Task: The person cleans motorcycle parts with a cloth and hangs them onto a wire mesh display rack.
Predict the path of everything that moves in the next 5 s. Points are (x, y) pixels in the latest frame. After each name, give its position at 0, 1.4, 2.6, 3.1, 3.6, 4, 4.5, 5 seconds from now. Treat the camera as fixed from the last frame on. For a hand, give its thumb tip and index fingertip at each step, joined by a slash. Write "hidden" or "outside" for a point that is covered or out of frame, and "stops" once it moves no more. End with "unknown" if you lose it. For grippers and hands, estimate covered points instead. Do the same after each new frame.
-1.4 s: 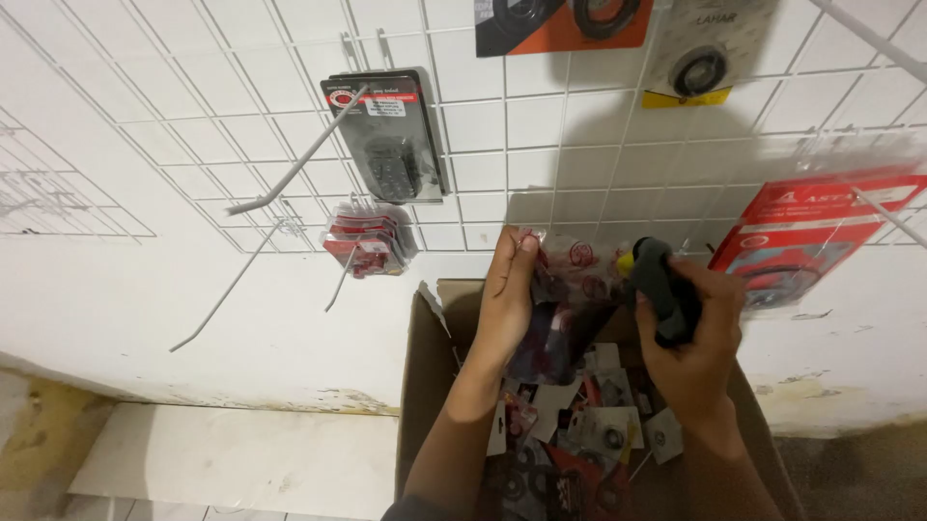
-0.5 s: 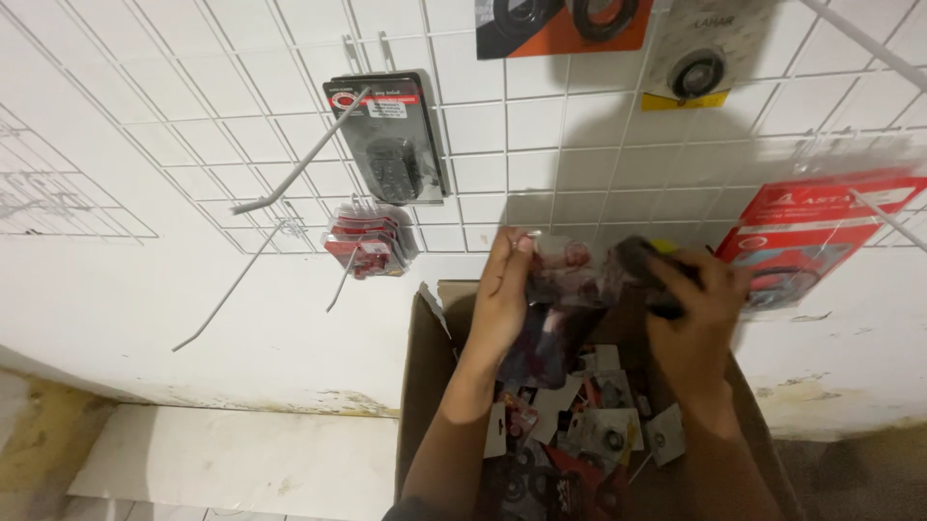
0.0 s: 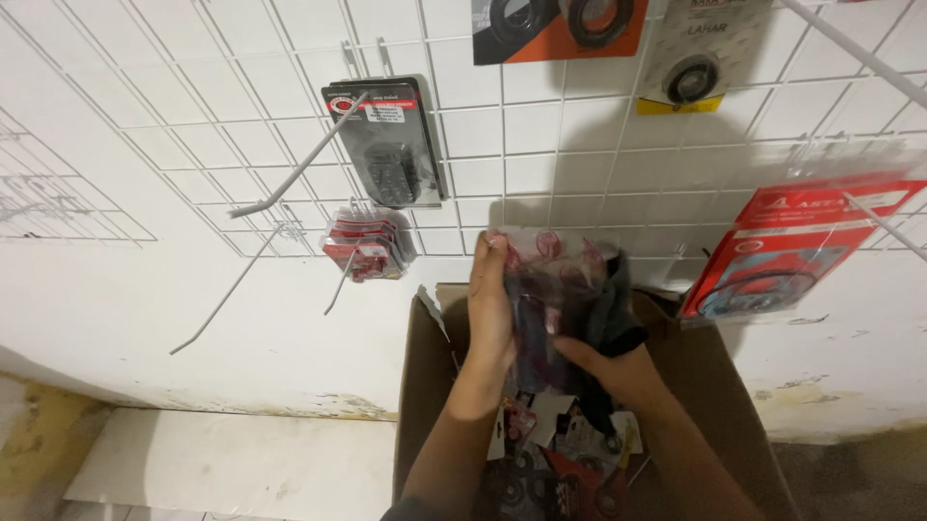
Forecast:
clear plastic bag of black handlebar grips: (550, 307) (557, 303) (511, 281) (542, 304) (564, 297) (564, 293) (544, 296) (557, 358)
gray and yellow cleaning cloth: (611, 321) (599, 282) (649, 293) (616, 295) (638, 289) (642, 291) (641, 292) (615, 315)
left hand: (497, 239)/(513, 220) (550, 279)/(574, 261) (459, 254)/(482, 241) (501, 264)/(510, 273) (524, 256)/(547, 250) (512, 255)/(534, 243) (490, 245)/(526, 252) (597, 325)/(588, 316)
right hand: (579, 348)/(600, 303) (568, 328)/(591, 266) (711, 287)/(676, 256) (597, 314)/(616, 274) (613, 304)/(641, 283) (617, 302)/(643, 287) (632, 286)/(653, 267) (610, 328)/(618, 298)

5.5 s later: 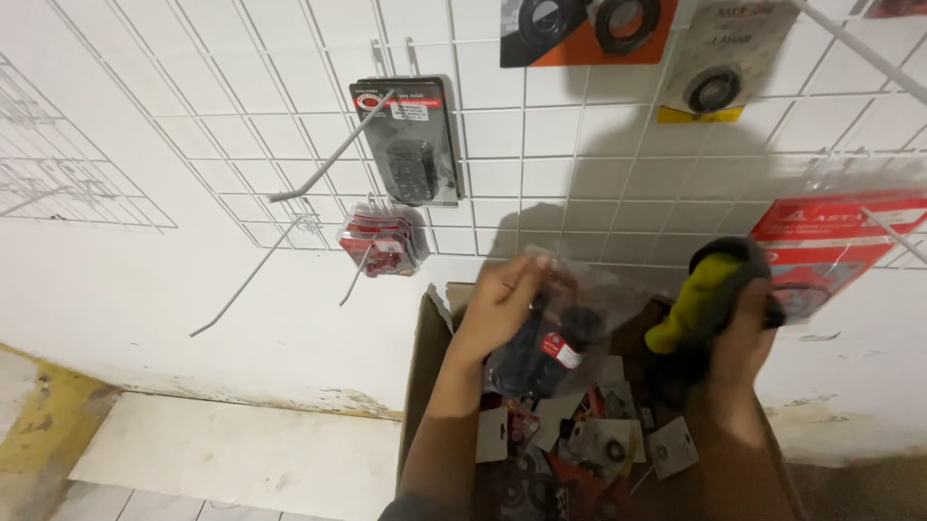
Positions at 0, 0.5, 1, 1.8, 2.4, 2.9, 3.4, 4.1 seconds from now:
clear plastic bag of black handlebar grips: (555, 333) (545, 318) (555, 319) (574, 290) (574, 290) (531, 274) (592, 327) (617, 347)
gray and yellow cleaning cloth: (707, 308) (637, 326) (626, 308) (636, 314) (673, 327) (593, 325) (635, 318) (664, 322)
left hand: (543, 264)/(556, 280) (512, 233)/(544, 253) (520, 239)/(541, 252) (523, 234)/(523, 215) (562, 259)/(572, 250) (504, 250)/(536, 243) (608, 336)/(617, 275) (612, 391)/(618, 336)
right hand: (749, 281)/(710, 279) (688, 291)/(628, 278) (605, 308)/(619, 281) (603, 326)/(611, 296) (648, 338)/(657, 317) (587, 357)/(589, 339) (617, 317)/(647, 275) (654, 311)/(673, 302)

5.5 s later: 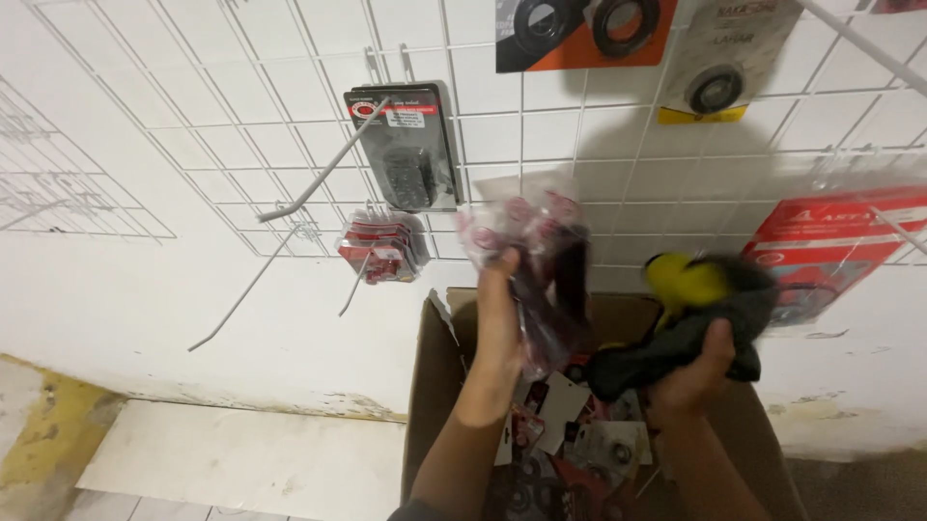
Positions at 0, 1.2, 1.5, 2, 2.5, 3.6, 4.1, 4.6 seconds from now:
clear plastic bag of black handlebar grips: (539, 275) (562, 297) (538, 277) (526, 271) (607, 294) (601, 343) (598, 351) (585, 285)
gray and yellow cleaning cloth: (695, 321) (635, 306) (597, 328) (645, 304) (678, 306) (641, 310) (628, 326) (671, 296)
left hand: (501, 254)/(525, 238) (559, 293)/(590, 265) (543, 282)/(575, 277) (524, 271)/(517, 248) (614, 301)/(615, 280) (616, 356)/(628, 305) (609, 375)/(611, 342) (605, 297)/(593, 251)
right hand: (709, 326)/(691, 305) (640, 290)/(625, 298) (569, 344)/(585, 302) (635, 327)/(666, 293) (670, 296)/(667, 280) (660, 296)/(669, 285) (631, 309)/(641, 296) (672, 323)/(698, 289)

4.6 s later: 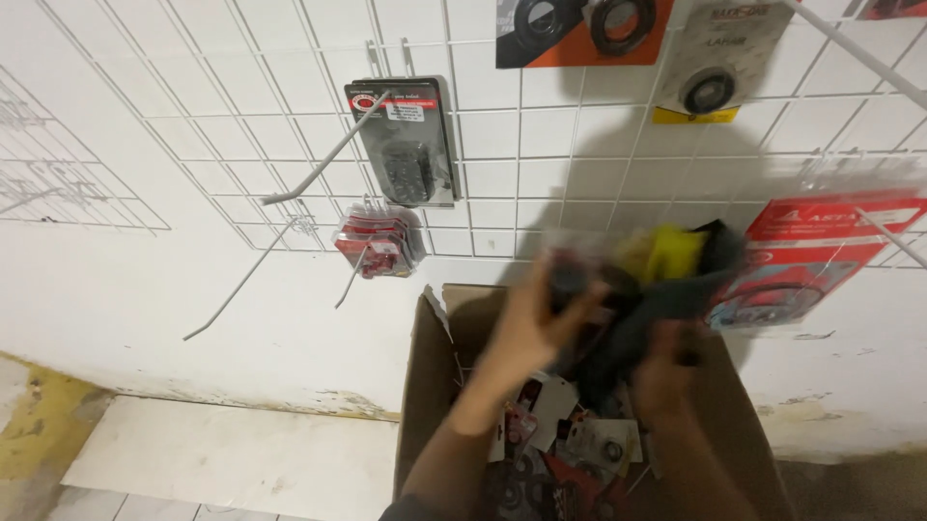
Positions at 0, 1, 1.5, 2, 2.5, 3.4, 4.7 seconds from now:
clear plastic bag of black handlebar grips: (579, 287) (523, 262) (594, 298) (567, 292) (540, 286) (572, 289) (583, 369)
gray and yellow cleaning cloth: (663, 297) (648, 321) (672, 285) (616, 330) (618, 308) (686, 313) (629, 302)
left hand: (599, 298)/(587, 253) (499, 253)/(478, 230) (596, 295)/(569, 259) (554, 264)/(545, 254) (524, 252)/(515, 233) (546, 273)/(583, 260) (619, 366)/(625, 316)
right hand: (665, 324)/(689, 291) (677, 340)/(676, 328) (660, 289)/(692, 274) (617, 307)/(595, 310) (634, 314)/(624, 289) (674, 329)/(676, 305) (627, 332)/(653, 293)

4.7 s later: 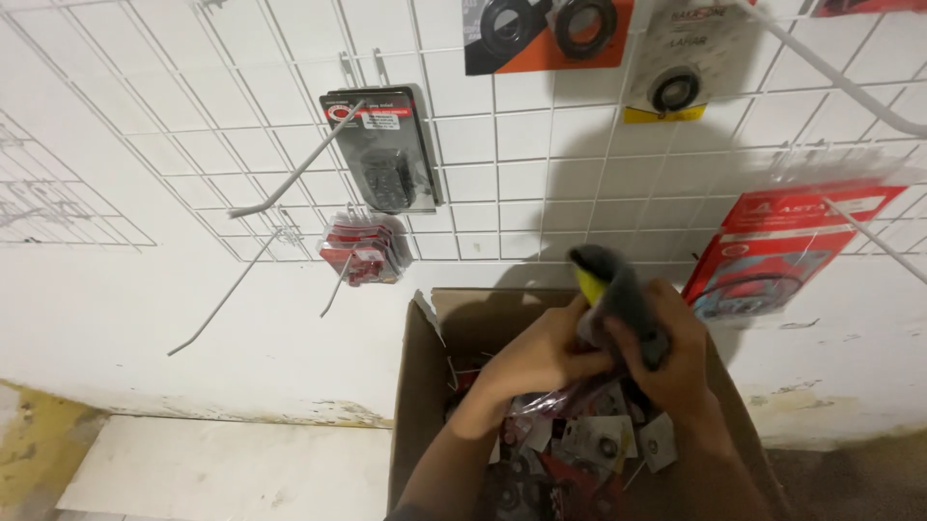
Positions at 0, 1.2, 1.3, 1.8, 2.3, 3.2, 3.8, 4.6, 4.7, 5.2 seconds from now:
clear plastic bag of black handlebar grips: (572, 369) (526, 274) (505, 261) (586, 279) (604, 328) (548, 295) (521, 266) (551, 287) stops
gray and yellow cleaning cloth: (616, 301) (585, 293) (571, 300) (659, 304) (682, 284) (582, 295) (540, 312) (635, 318) (650, 326) (692, 296)
left hand: (607, 365)/(612, 315) (543, 273)/(549, 250) (507, 258)/(519, 241) (578, 332)/(568, 272) (589, 285)/(596, 258) (529, 258)/(517, 274) (518, 267)/(500, 273) (556, 257)/(538, 237) (533, 251)/(512, 240) (548, 261)/(515, 245)
right hand: (615, 331)/(639, 291) (580, 338)/(588, 301) (583, 336)/(586, 304) (610, 353)/(632, 316) (677, 286)/(684, 276) (575, 334)/(596, 296) (508, 362)/(522, 326) (567, 360)/(590, 332) (564, 359)/(583, 333) (710, 298)/(700, 275)

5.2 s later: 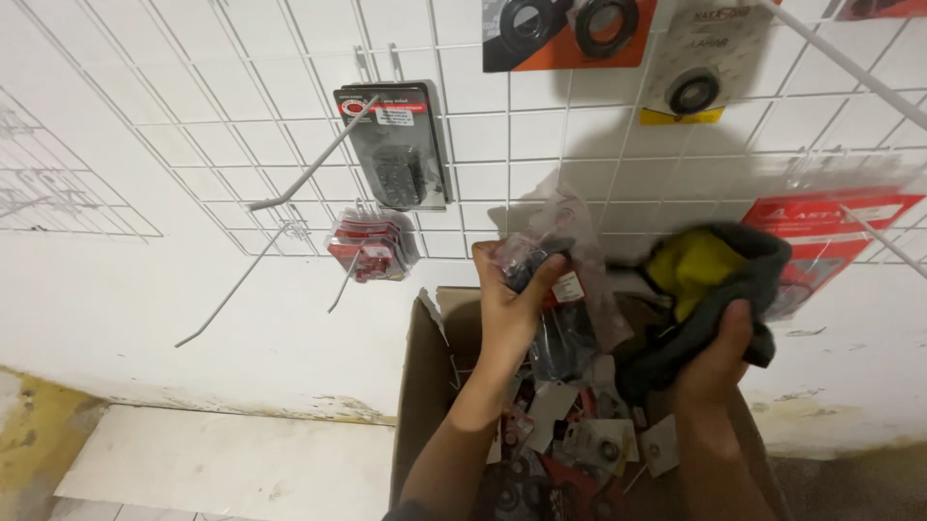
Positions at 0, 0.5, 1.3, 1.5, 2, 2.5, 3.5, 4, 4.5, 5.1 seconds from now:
clear plastic bag of black handlebar grips: (558, 292) (585, 318) (588, 314) (589, 308) (585, 333) (522, 273) (584, 333) (563, 297) (571, 267) (534, 256)
gray and yellow cleaning cloth: (702, 301) (699, 297) (702, 296) (664, 294) (632, 275) (576, 320) (649, 310) (631, 318) (612, 319) (582, 301)
left hand: (560, 263)/(526, 246) (548, 264)/(543, 273) (563, 264)/(590, 263) (557, 270)/(581, 259) (576, 277)/(594, 264) (476, 233)/(505, 219) (573, 273)/(599, 274) (508, 241)/(542, 239) (584, 273)/(594, 254) (534, 257)/(553, 239)
right hand: (721, 303)/(711, 280) (702, 282)/(704, 269) (703, 281)/(717, 263) (646, 317)/(677, 285) (609, 302)/(627, 271) (590, 353)/(587, 337) (657, 322)/(660, 315) (591, 328)/(595, 285) (598, 340)/(611, 308) (570, 349)/(581, 335)

